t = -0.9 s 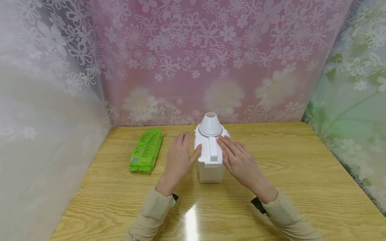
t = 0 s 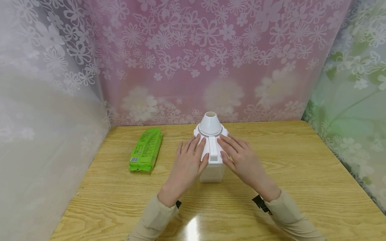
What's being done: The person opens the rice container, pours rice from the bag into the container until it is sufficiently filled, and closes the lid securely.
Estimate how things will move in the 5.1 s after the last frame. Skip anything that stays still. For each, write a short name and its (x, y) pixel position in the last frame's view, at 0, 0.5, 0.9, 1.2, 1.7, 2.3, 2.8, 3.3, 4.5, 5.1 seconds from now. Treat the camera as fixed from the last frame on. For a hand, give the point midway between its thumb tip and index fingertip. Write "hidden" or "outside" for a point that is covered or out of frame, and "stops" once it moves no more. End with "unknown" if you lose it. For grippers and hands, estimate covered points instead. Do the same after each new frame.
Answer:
rice container with white lid: (211, 151) (212, 151) (212, 151) (212, 151) (212, 151) (212, 152) (212, 152) (212, 152) (212, 151) (211, 143)
right hand: (224, 146) (235, 143) (232, 149) (232, 149) (233, 150) (233, 150) (231, 150) (225, 149) (223, 153) (221, 144)

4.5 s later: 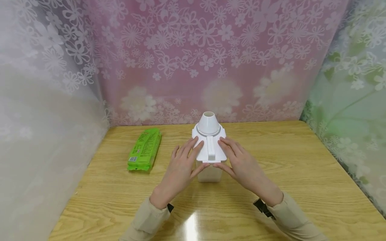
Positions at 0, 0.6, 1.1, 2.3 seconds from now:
rice container with white lid: (210, 151) (209, 143) (208, 137) (206, 126)
left hand: (209, 153) (209, 144) (208, 137) (206, 125)
right hand: (220, 152) (219, 144) (218, 137) (215, 125)

